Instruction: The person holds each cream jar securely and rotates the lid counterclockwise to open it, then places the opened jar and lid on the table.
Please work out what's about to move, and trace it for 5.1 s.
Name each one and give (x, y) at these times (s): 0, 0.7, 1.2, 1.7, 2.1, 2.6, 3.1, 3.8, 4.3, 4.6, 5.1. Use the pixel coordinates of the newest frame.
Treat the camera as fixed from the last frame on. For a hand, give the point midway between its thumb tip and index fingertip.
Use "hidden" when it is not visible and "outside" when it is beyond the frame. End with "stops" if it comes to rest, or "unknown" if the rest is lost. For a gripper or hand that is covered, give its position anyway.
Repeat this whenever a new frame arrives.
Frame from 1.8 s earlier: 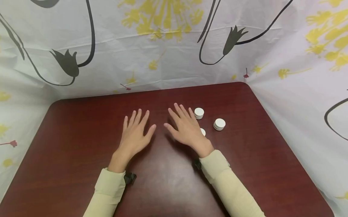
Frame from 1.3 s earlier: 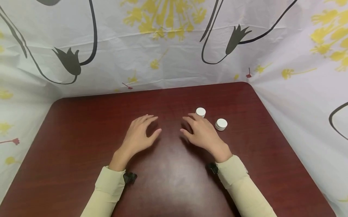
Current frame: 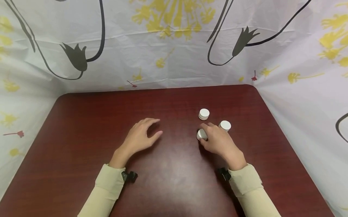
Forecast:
small white cream jar: (201, 137) (185, 131) (179, 131) (173, 129) (168, 127) stops
round white jar lid: (202, 134) (187, 128) (181, 127) (175, 126) (170, 124) stops
left hand: (164, 126) (170, 127) (174, 130) (176, 127) (174, 126) (173, 127) stops
right hand: (204, 135) (189, 130) (182, 128) (176, 127) (171, 126) stops

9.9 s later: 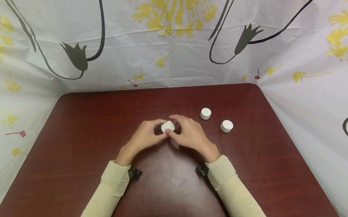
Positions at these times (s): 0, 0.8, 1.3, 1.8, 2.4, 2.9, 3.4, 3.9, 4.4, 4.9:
left hand: (172, 128) (174, 129) (171, 129) (168, 129) (166, 130) (167, 132) (167, 132) (168, 131) (176, 125) (187, 120)
right hand: (171, 124) (171, 125) (170, 125) (173, 125) (173, 128) (176, 130) (176, 131) (178, 127) (185, 120) (196, 111)

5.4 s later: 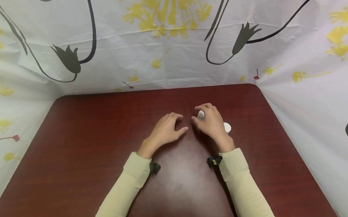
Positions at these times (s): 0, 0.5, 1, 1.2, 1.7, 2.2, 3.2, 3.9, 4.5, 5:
small white cream jar: (201, 117) (202, 116) (200, 117) (197, 117) (185, 121) (181, 122) (179, 121) stops
round white jar lid: (202, 113) (203, 113) (202, 115) (198, 114) (187, 118) (183, 119) stops
right hand: (197, 113) (202, 114) (201, 114) (199, 114) (188, 118) (185, 119) (182, 118) (183, 114) stops

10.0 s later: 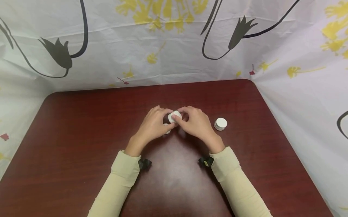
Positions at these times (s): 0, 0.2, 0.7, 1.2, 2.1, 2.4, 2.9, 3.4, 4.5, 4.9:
small white cream jar: (173, 118) (173, 118) (174, 120) (173, 119) (157, 113) (152, 113) (140, 118) (130, 122) stops
round white jar lid: (176, 116) (176, 116) (177, 117) (176, 116) (167, 113) (162, 113) (148, 117) (141, 118) stops
left hand: (177, 119) (177, 119) (179, 120) (178, 118) (162, 113) (157, 114) (145, 118) (136, 122) (135, 119) (146, 114)
right hand: (177, 115) (177, 115) (177, 115) (177, 114) (168, 112) (162, 112) (150, 117) (144, 118) (147, 114) (158, 112)

